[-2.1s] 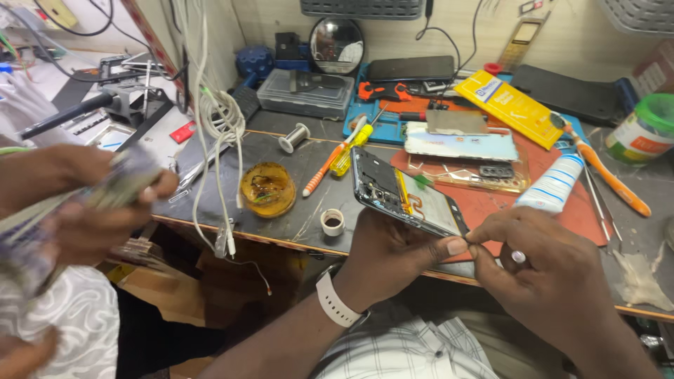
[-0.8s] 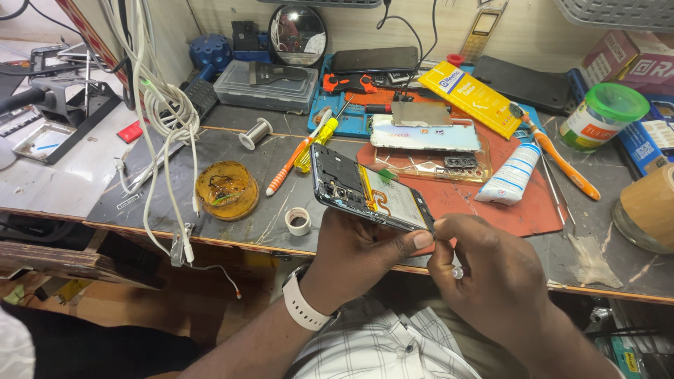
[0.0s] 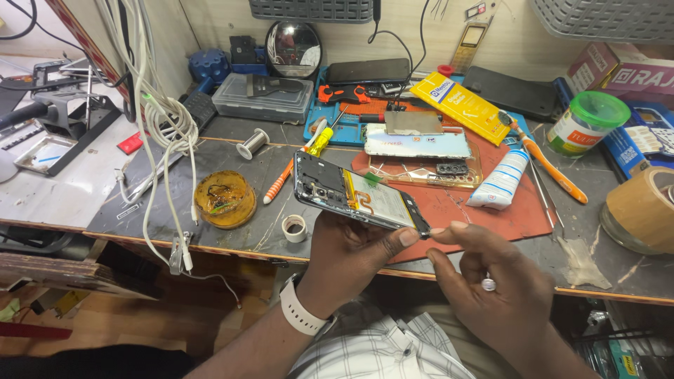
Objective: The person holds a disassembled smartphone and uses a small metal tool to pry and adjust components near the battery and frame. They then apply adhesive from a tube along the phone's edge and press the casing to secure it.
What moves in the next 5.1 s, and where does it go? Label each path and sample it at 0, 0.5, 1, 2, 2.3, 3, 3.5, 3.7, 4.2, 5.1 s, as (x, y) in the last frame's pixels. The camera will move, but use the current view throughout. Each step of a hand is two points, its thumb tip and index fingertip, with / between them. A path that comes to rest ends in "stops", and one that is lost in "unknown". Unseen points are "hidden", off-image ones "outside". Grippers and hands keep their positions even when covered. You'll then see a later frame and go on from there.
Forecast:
opened smartphone with exposed battery: (359, 196) (358, 199) (357, 199) (383, 186) (388, 194) stops
purple metal precision screwdriver: (485, 280) (462, 277) (459, 272) (487, 268) (490, 272) stops
left hand: (409, 236)/(399, 208) (407, 238)/(398, 212) (407, 234)/(395, 210) (432, 217)/(425, 200) (436, 225)/(429, 207) (435, 226)/(428, 207) (436, 227)/(425, 205) (436, 227)/(423, 201) (437, 226)/(426, 199) (437, 229)/(427, 206)
right hand: (435, 254)/(460, 223) (425, 246)/(433, 234) (426, 245)/(431, 232) (456, 238)/(463, 219) (460, 241)/(474, 219) stops

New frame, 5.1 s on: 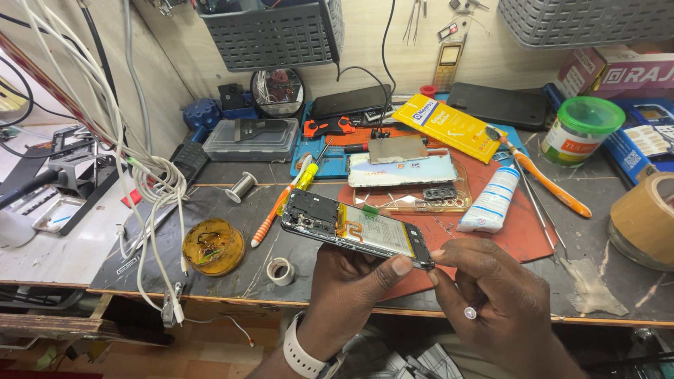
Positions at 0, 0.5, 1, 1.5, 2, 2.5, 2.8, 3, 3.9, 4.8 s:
purple metal precision screwdriver: (468, 308) (468, 309) (468, 309) (467, 309) (469, 311) (466, 307) (469, 312) (466, 311) (464, 307) (488, 286)
right hand: (436, 273)/(443, 252) (434, 275)/(440, 252) (434, 275)/(440, 252) (433, 275)/(437, 253) (434, 278)/(433, 260) (431, 275)/(433, 260) (431, 278)/(444, 251) (434, 276)/(440, 255) (428, 278)/(436, 264) (457, 257)/(454, 243)

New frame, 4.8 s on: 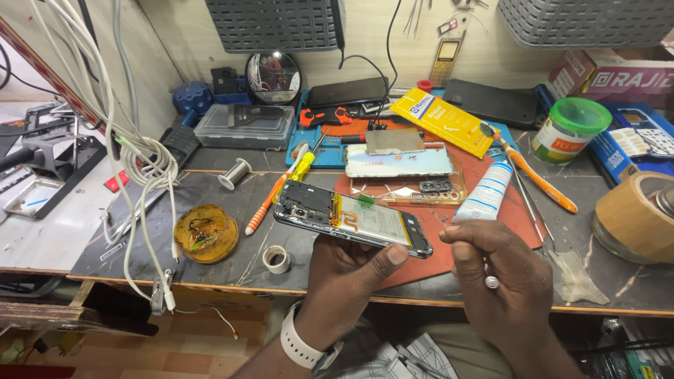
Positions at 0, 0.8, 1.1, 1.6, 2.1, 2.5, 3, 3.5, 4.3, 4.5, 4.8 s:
purple metal precision screwdriver: (488, 273) (479, 289) (463, 314) (480, 299) (472, 272) (471, 264) (470, 275) (483, 274) (481, 287) (479, 279) (477, 276)
right hand: (458, 245)/(455, 231) (427, 257)/(433, 241) (430, 264)/(430, 247) (432, 264)/(438, 249) (437, 254)/(436, 243) (439, 249)/(434, 240) (434, 254)/(434, 245) (434, 264)/(438, 246) (437, 264)/(439, 252) (442, 261)/(445, 244) (444, 258)/(440, 245)

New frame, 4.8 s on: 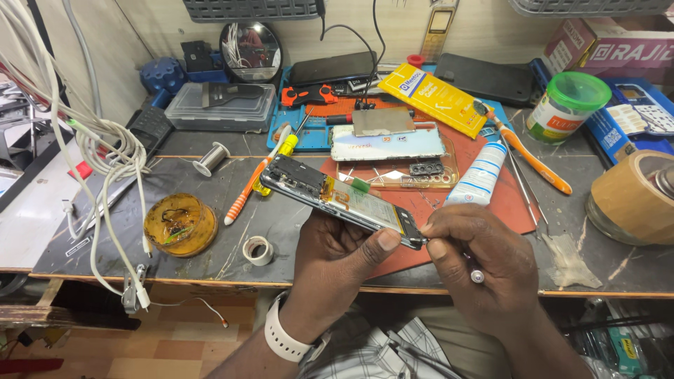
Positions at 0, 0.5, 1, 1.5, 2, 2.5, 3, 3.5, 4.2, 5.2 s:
opened smartphone with exposed battery: (340, 200) (344, 203) (341, 204) (337, 202) (335, 204) (338, 207) (340, 204) (338, 195) (337, 196) (342, 235)
purple metal precision screwdriver: (470, 263) (469, 263) (484, 256) (540, 267) (457, 257) (463, 249) (460, 240) (456, 225) (453, 227) (475, 262)
left hand: (391, 236)/(389, 219) (403, 246)/(394, 226) (395, 242)/(387, 218) (390, 236)/(383, 215) (389, 242)/(381, 209) (393, 247)/(390, 223) (392, 242)/(389, 213) (382, 221)/(380, 214) (376, 218)/(374, 204) (410, 275)/(364, 184)
right hand: (435, 245)/(431, 231) (434, 245)/(431, 240) (451, 232)/(437, 223) (514, 275)/(517, 241) (420, 258)/(425, 240) (422, 267)/(435, 240) (435, 249)/(428, 236) (432, 230)/(419, 223) (428, 234)/(419, 228) (441, 267)/(444, 243)

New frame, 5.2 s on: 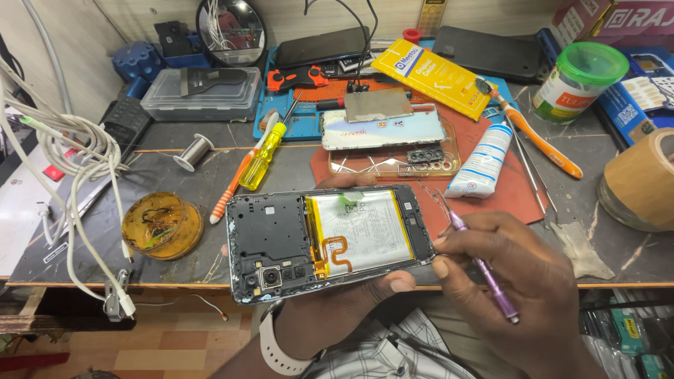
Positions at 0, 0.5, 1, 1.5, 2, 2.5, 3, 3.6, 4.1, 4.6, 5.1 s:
opened smartphone with exposed battery: (329, 240) (325, 238) (323, 218) (323, 210) (326, 194) (323, 190) (314, 191) (318, 191) (315, 188) (312, 189) (323, 209)
purple metal precision screwdriver: (480, 262) (465, 273) (464, 263) (464, 248) (462, 227) (446, 217) (434, 216) (441, 228) (433, 215) (435, 228) (466, 247)
left hand: (406, 285)/(353, 179) (407, 279)/(352, 181) (396, 255)/(366, 203) (389, 252)/(372, 212) (357, 223)/(371, 217) (345, 208)/(373, 202) (334, 200)/(365, 201) (335, 213)/(367, 192) (340, 195)/(364, 199) (336, 197)/(360, 194) (383, 256)/(371, 210)
right hand: (441, 267)/(445, 242) (435, 264)/(435, 239) (425, 260)/(438, 229) (433, 246)/(430, 226) (428, 229)/(424, 209) (416, 219)/(409, 206) (404, 215)/(399, 202) (409, 226)/(408, 205) (410, 203)/(410, 193) (402, 221)/(403, 201) (434, 254)/(429, 235)

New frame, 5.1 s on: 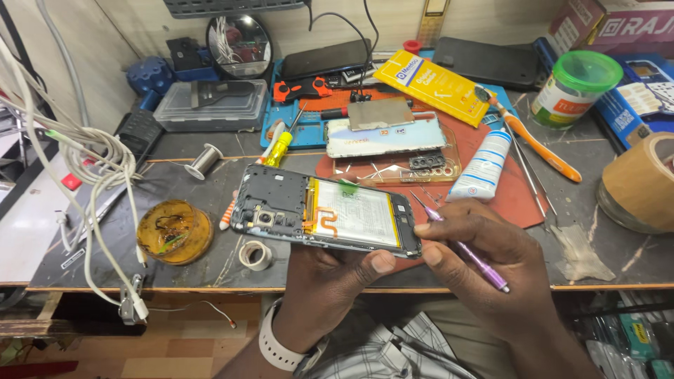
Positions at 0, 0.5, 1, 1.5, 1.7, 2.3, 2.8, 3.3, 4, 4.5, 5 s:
opened smartphone with exposed battery: (325, 213) (334, 255) (341, 275) (344, 271) (348, 271) (351, 274) (355, 275) (351, 269) (361, 273) (350, 265) (349, 268)
purple metal precision screwdriver: (463, 248) (473, 248) (476, 228) (469, 221) (469, 221) (465, 223) (470, 226) (476, 229) (486, 234) (479, 230) (486, 265)
left hand: (383, 257)/(372, 213) (409, 288)/(357, 194) (420, 294)/(351, 218) (424, 284)/(353, 211) (426, 287)/(358, 215) (427, 289)/(357, 220) (433, 288)/(361, 225) (431, 283)/(354, 221) (438, 285)/(367, 225) (428, 292)/(356, 214) (426, 287)/(352, 209)
right hand: (433, 255)/(427, 237) (447, 255)/(437, 238) (444, 250)/(442, 224) (442, 245)/(432, 219) (440, 247)/(432, 219) (438, 244)/(424, 222) (439, 245)/(432, 226) (449, 243)/(444, 214) (450, 252)/(452, 220) (455, 248)/(446, 213) (451, 263)/(469, 239)

